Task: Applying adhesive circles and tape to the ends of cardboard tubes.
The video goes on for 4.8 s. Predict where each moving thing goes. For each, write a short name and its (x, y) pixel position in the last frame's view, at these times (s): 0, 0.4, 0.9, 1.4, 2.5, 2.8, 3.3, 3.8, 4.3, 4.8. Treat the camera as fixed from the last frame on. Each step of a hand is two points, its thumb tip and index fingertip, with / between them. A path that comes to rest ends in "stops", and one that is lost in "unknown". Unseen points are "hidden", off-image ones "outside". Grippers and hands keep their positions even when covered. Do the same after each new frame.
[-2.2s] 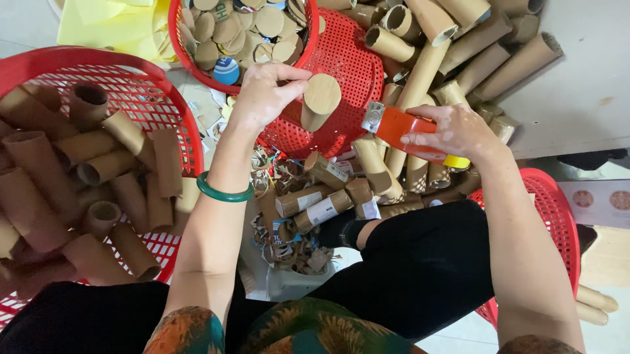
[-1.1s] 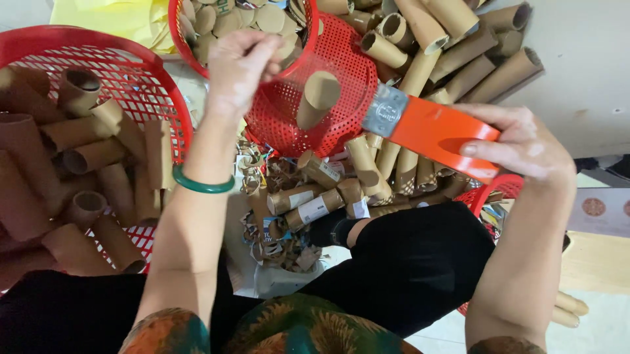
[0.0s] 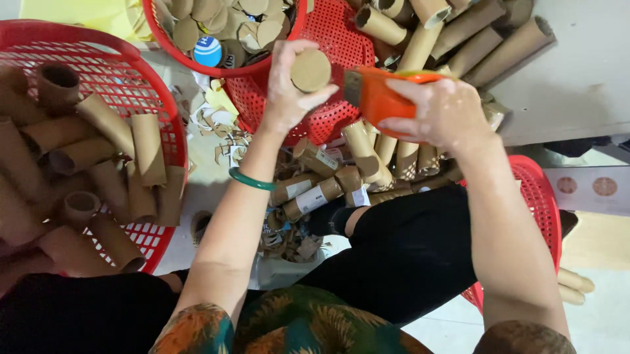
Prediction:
orange tape dispenser: (392, 98) (401, 122) (398, 121) (396, 121) (396, 95) (452, 106) (390, 101) (376, 104) (383, 127) (381, 139)
left hand: (335, 88)/(312, 52) (321, 101)/(313, 51) (307, 100)/(290, 49) (218, 56)/(207, 51) (311, 42)/(321, 40) (238, 17)/(239, 25) (294, 64)/(279, 41) (324, 51)/(320, 49) (335, 61)/(291, 41) (327, 95)/(294, 72)
right hand: (382, 132)/(390, 84) (396, 133)/(404, 101) (393, 136)/(402, 102) (394, 139)/(398, 104) (428, 122)/(412, 70) (482, 119)/(471, 82) (390, 111)/(394, 83) (369, 135)/(379, 90) (359, 150)/(372, 117) (370, 155)/(374, 123)

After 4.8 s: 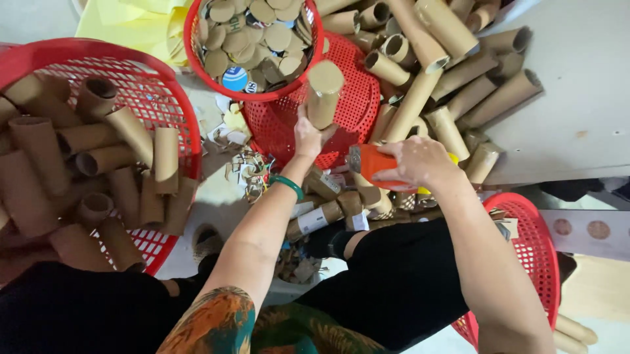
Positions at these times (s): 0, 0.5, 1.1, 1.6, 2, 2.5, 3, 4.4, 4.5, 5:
orange tape dispenser: (386, 165) (384, 163) (374, 166) (369, 164) (361, 161) (372, 157) (393, 172) (393, 182) stops
cardboard tube with brown cap: (323, 94) (314, 119) (295, 17) (300, 9) (300, 9) (300, 9) hidden hidden hidden hidden
short cardboard tube: (165, 160) (165, 160) (165, 160) (165, 160) (178, 150) (185, 155) (288, 123) (322, 124) stops
left hand: (338, 123)/(309, 100) (324, 167)/(301, 137) (301, 97)/(286, 79) (223, 163)/(225, 164) (193, 169)/(197, 165) (176, 159)/(177, 163) (315, 129)/(284, 101) (322, 146)/(310, 107) (324, 148)/(311, 105) (325, 146)/(321, 110)
right hand: (375, 179)/(380, 150) (378, 176)/(381, 151) (370, 177)/(373, 147) (371, 175)/(373, 148) (361, 170)/(361, 144) (374, 166)/(376, 139) (394, 179)/(396, 156) (394, 194)/(393, 165) stops

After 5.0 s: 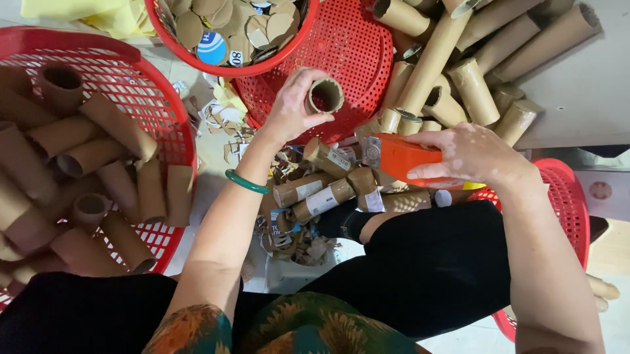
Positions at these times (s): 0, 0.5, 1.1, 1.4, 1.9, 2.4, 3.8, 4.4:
orange tape dispenser: (411, 160) (408, 157) (412, 157) (414, 156) (419, 156) (417, 157) (411, 141) (397, 115)
blue and white cardboard disc: (212, 48) (212, 48) (224, 40) (220, 42) (219, 29) (333, 84) (328, 88) hidden
left hand: (331, 120)/(326, 78) (332, 118)/(320, 70) (234, 52)/(221, 38) (232, 61)/(212, 35) (235, 49)/(212, 14) (331, 111)/(334, 34) (335, 115)/(326, 67) (322, 76)/(334, 71)
right hand: (410, 178)/(409, 140) (410, 174)/(409, 137) (412, 174)/(413, 138) (412, 175)/(414, 136) (414, 177)/(418, 135) (413, 180)/(417, 135) (423, 160)/(421, 116) (424, 144)/(414, 94)

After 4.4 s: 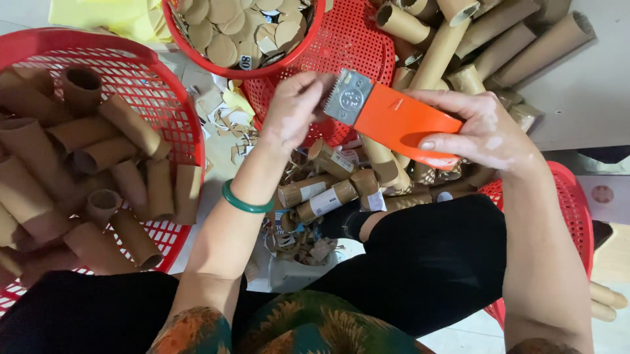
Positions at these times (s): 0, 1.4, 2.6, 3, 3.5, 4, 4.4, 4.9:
orange tape dispenser: (396, 118) (384, 125) (379, 108) (397, 109) (379, 118) (383, 120) (401, 115) (398, 119)
short cardboard tube: (319, 110) (323, 103) hidden (315, 100) (315, 100) (328, 96) (336, 86) (326, 108)
blue and white cardboard disc: hidden (325, 91) hidden (321, 86) (321, 86) (330, 85) (342, 50) hidden
left hand: (323, 82)/(335, 78) (346, 92)/(315, 75) (304, 80)/(313, 67) (300, 65)/(307, 64) (302, 81)/(298, 78) (350, 95)/(321, 69) (359, 74)/(328, 34) (333, 69)/(314, 48)
right hand: (422, 146)/(412, 98) (375, 129)/(385, 100) (403, 129)/(393, 87) (422, 131)/(405, 90) (378, 127)/(385, 100) (383, 126)/(391, 100) (391, 124)/(407, 92) (400, 119)/(411, 95)

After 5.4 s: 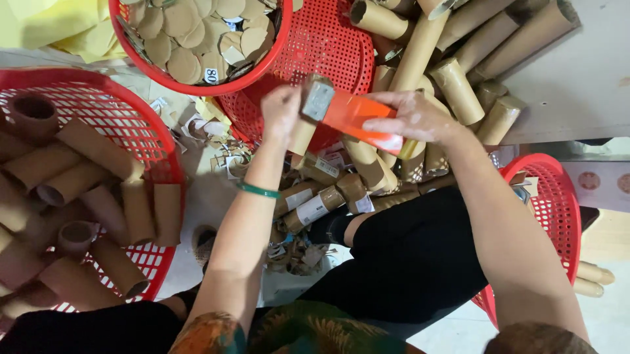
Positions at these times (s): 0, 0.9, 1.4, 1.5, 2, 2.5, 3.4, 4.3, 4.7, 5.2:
orange tape dispenser: (356, 117) (349, 104) (410, 118) (398, 118) (352, 67) (291, 94) stops
short cardboard tube: (305, 123) (301, 93) (309, 118) (317, 127) (284, 133) (282, 137) outside hidden hidden hidden
large red plastic basket: (81, 189) (81, 189) (81, 189) (81, 189) (81, 189) (81, 189) (81, 189) outside outside outside
left hand: (301, 88)/(303, 93) (310, 119)/(283, 87) (319, 114)/(302, 104) (318, 118)/(298, 106) (268, 129)/(285, 115) (277, 135)/(272, 119) (192, 153)/(206, 145) outside outside (30, 197)/outside
right hand: (366, 128)/(364, 102) (342, 111)/(359, 85) (411, 128)/(416, 103) (392, 130)/(399, 100) (315, 89)/(332, 48) (263, 95)/(288, 46) (289, 14)/(271, 14) outside outside outside

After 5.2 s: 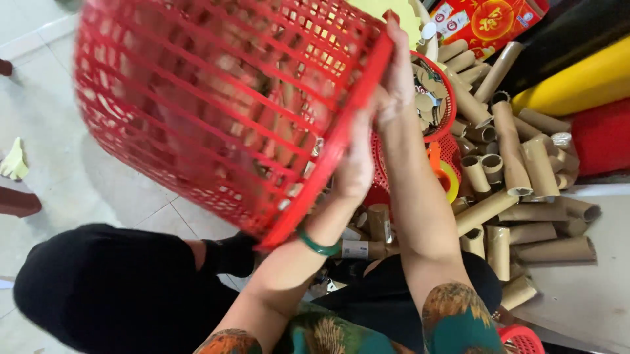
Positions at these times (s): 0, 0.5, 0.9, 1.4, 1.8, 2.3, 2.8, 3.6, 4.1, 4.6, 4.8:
large red plastic basket: (231, 108) (250, 124) (245, 107) (233, 99) (266, 116) (316, 138) (308, 134) (302, 148) (342, 154) (389, 180) (397, 185)
left hand: (358, 115)/(343, 89) (377, 165)/(368, 151) (390, 170)/(380, 152) (383, 126)/(367, 81) (414, 158)/(410, 118) (408, 199)/(424, 145) (406, 199)/(424, 142) (419, 254)/(434, 224) (485, 335)/(521, 298) (369, 220)/(358, 162) (374, 235)/(380, 188)
right hand: (393, 22)/(362, 27) (391, 58)/(370, 51) (388, 42)/(372, 45) (388, 27)/(372, 36) (404, 92)/(406, 62) (467, 111)/(461, 93) (455, 116)/(457, 108) (428, 168)/(437, 163) (521, 193)/(509, 201) (531, 206)/(523, 209) (523, 207)/(517, 209)

